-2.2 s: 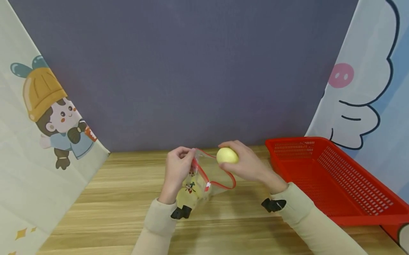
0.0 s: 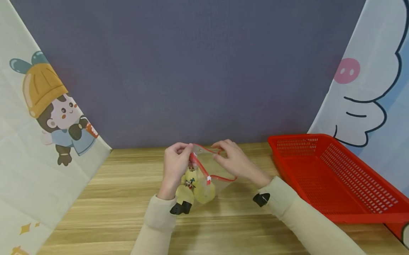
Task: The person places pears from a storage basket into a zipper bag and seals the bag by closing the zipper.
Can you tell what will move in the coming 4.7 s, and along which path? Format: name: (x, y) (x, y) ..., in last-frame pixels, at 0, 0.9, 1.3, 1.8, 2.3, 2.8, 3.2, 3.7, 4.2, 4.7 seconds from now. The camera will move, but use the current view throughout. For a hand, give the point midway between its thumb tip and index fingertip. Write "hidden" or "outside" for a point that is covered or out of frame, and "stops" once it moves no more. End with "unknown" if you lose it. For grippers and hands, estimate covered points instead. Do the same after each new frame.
yellow pear: (204, 192) (204, 192) (204, 192) (204, 192) (204, 192) (204, 192) (204, 192) (202, 186) (198, 179) (203, 177)
clear plastic bag with red zipper: (203, 177) (204, 176) (204, 177) (205, 181) (204, 182) (198, 179) (201, 179) (208, 168) (206, 161) (211, 163)
left hand: (194, 146) (195, 146) (195, 147) (203, 151) (201, 157) (214, 195) (206, 187) (193, 161) (180, 141) (175, 135)
right hand: (214, 152) (218, 156) (218, 158) (224, 155) (223, 154) (223, 154) (226, 151) (232, 142) (238, 134) (250, 129)

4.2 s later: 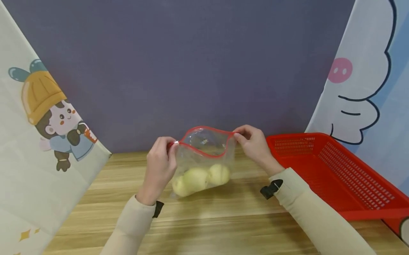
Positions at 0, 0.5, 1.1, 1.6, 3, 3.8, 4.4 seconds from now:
yellow pear: (196, 180) (201, 178) (204, 176) (206, 175) (204, 178) stops
clear plastic bag with red zipper: (204, 163) (210, 164) (214, 163) (215, 162) (217, 165) stops
left hand: (178, 143) (173, 138) (175, 136) (176, 135) (177, 139) stops
right hand: (235, 135) (247, 130) (256, 132) (255, 130) (213, 137) (181, 138) (181, 139)

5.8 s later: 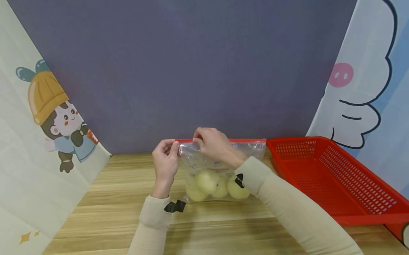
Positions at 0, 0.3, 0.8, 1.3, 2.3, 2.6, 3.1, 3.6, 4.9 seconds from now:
right hand: (194, 142) (196, 142) (201, 142) (206, 142) (215, 141) (216, 140) (219, 140) (223, 139) (235, 139)

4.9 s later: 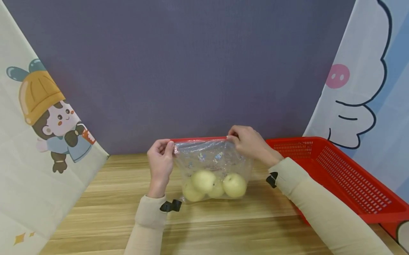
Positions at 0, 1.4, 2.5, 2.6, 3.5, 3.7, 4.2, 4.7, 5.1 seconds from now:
yellow pear: (203, 181) (203, 181) (204, 181) (204, 181) (203, 181) (203, 181) (201, 177) (204, 164) (208, 159)
clear plastic bag with red zipper: (214, 168) (214, 168) (214, 168) (214, 168) (214, 168) (214, 168) (211, 165) (213, 152) (216, 150)
left hand: (173, 142) (174, 142) (174, 142) (174, 143) (174, 142) (174, 142) (172, 137) (176, 127) (182, 131)
right hand: (229, 139) (239, 140) (247, 139) (248, 139) (254, 138) (252, 139) (247, 137) (247, 125) (252, 131)

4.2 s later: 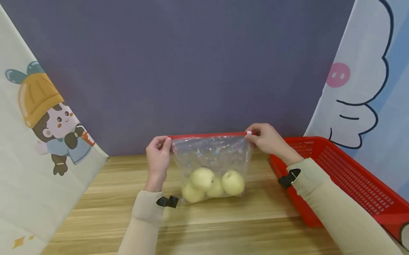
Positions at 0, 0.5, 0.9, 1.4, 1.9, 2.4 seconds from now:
yellow pear: (202, 178) (204, 165) (208, 161) (213, 175) (210, 185) (212, 187)
clear plastic bag with red zipper: (212, 166) (213, 153) (216, 151) (219, 167) (217, 179) (218, 185)
left hand: (172, 139) (176, 129) (182, 132) (188, 158) (199, 184) (205, 196)
right hand: (247, 137) (248, 126) (252, 132) (249, 160) (246, 187) (245, 203)

